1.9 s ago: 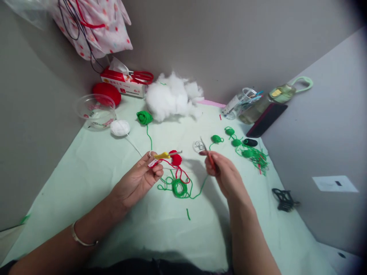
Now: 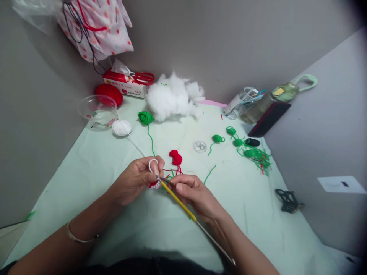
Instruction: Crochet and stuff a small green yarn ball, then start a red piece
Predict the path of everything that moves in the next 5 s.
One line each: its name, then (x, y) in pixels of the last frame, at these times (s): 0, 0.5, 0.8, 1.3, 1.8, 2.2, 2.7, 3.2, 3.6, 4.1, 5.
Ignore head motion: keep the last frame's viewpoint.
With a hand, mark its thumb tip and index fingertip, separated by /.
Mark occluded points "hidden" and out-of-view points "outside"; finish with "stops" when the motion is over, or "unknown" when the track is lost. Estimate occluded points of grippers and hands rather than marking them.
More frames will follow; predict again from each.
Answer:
orange thread snips: (170, 183) (177, 193) (183, 215) outside (220, 214) (233, 203) stops
yellow-handled crochet hook: (182, 205) (189, 225) outside outside outside (220, 272) outside outside outside outside outside
red and white crochet piece: (155, 183) (154, 201) (158, 245) outside outside (182, 263) (187, 255) (186, 254) (186, 267) outside (191, 274)
left hand: (160, 176)/(153, 179) (161, 196)/(151, 192) (165, 243)/(153, 230) outside outside (187, 252)/(176, 248) (193, 259)/(190, 209) (187, 253)/(192, 227) outside/(188, 223) outside/(191, 229) outside/(191, 224)
right hand: (174, 185)/(167, 187) (182, 199)/(171, 198) (191, 231)/(176, 228) outside/(177, 269) (227, 236)/(209, 221) (204, 272)/(203, 237) (193, 262)/(196, 272) (194, 268)/outside outside outside outside

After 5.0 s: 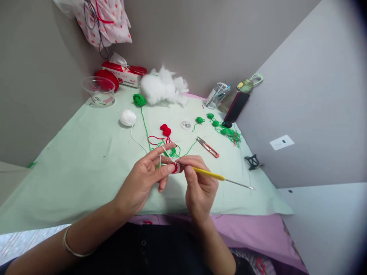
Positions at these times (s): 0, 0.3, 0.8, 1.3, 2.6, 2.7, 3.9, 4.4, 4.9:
yellow-handled crochet hook: (209, 173) (220, 179) (216, 162) (212, 163) (209, 174) (209, 180) (191, 204) (200, 193) (216, 169)
left hand: (179, 165)/(177, 145) (176, 160)/(181, 153) (178, 164)/(180, 148) (176, 166)/(181, 152) (181, 166)/(182, 150) (182, 167)/(182, 149) (179, 165)/(181, 152) (183, 167)/(182, 150) (177, 161)/(179, 148)
right hand: (184, 166)/(177, 162) (191, 169)/(183, 164) (200, 161)/(190, 164) (198, 160)/(190, 163) (191, 166)/(182, 164) (183, 169)/(176, 164) (182, 175)/(176, 167) (184, 170)/(177, 164) (195, 163)/(188, 162)

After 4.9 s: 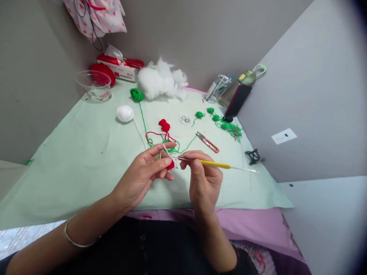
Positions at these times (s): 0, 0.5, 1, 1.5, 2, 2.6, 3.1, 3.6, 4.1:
yellow-handled crochet hook: (215, 164) (209, 163) (222, 172) (211, 167) (223, 165) (213, 191) (200, 191) (215, 159) (202, 201)
red and white crochet piece: (171, 164) (178, 170) (173, 166) (177, 167) (183, 176) (178, 170) (177, 168) (178, 164) (175, 164)
left hand: (175, 157)/(177, 143) (181, 164)/(183, 149) (178, 163)/(180, 146) (179, 161)/(181, 144) (188, 174)/(189, 149) (179, 163)/(183, 151) (180, 161)/(182, 150) (180, 160)/(182, 148) (180, 162)/(178, 144)
right hand: (194, 158)/(186, 157) (192, 158)/(184, 160) (194, 166)/(184, 164) (192, 160)/(184, 160) (209, 165)/(199, 169) (190, 173)/(181, 168) (186, 169)/(180, 162) (200, 157)/(189, 158) (181, 175)/(174, 167)

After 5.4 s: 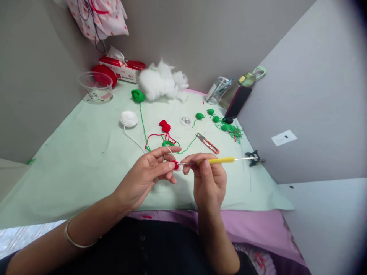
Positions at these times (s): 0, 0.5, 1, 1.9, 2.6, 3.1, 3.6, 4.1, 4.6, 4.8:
yellow-handled crochet hook: (220, 160) (226, 169) (227, 170) (208, 187) (192, 200) (211, 180) (213, 169) (212, 194) (211, 172) (194, 191)
right hand: (203, 161)/(192, 161) (199, 165)/(188, 163) (198, 163)/(189, 159) (189, 170)/(182, 164) (183, 174)/(177, 167) (186, 168)/(180, 163) (193, 161)/(185, 160) (187, 176)/(179, 170) (193, 164)/(184, 162) (182, 169)/(177, 162)

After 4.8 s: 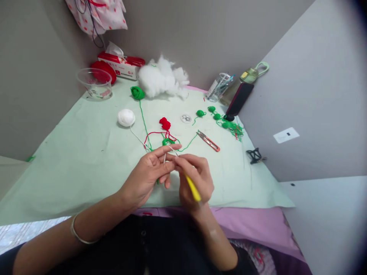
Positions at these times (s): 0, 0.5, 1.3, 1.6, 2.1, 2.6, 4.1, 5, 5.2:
yellow-handled crochet hook: (193, 189) (216, 161) (219, 168) (188, 193) (215, 159) (196, 189) (207, 188) (223, 166) (214, 164)
right hand: (182, 167)/(177, 160) (196, 157)/(188, 156) (199, 163)/(189, 161) (183, 168)/(177, 160) (198, 157)/(189, 158) (184, 168)/(175, 162) (185, 173)/(177, 166) (199, 161)/(189, 159) (194, 159)/(185, 158)

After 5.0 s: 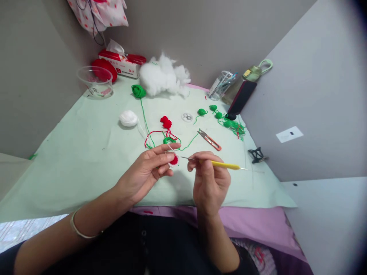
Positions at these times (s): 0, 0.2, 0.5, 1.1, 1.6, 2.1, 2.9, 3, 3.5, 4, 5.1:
yellow-handled crochet hook: (224, 165) (216, 163) (222, 161) (218, 165) (225, 161) (221, 158) (185, 195) (205, 186) (192, 191) (217, 157) (221, 176)
red and white crochet piece: (174, 160) (180, 164) (177, 166) (180, 165) (176, 161) (178, 166) (175, 165) (178, 164) (177, 166) (179, 164) (176, 162)
right hand: (200, 160)/(190, 158) (195, 158)/(186, 156) (204, 160)/(192, 160) (199, 160)/(189, 159) (202, 158)/(192, 156) (202, 158)/(192, 158) (180, 169)/(173, 164) (188, 167)/(179, 161) (184, 167)/(179, 160) (199, 156)/(190, 155) (197, 167)/(188, 161)

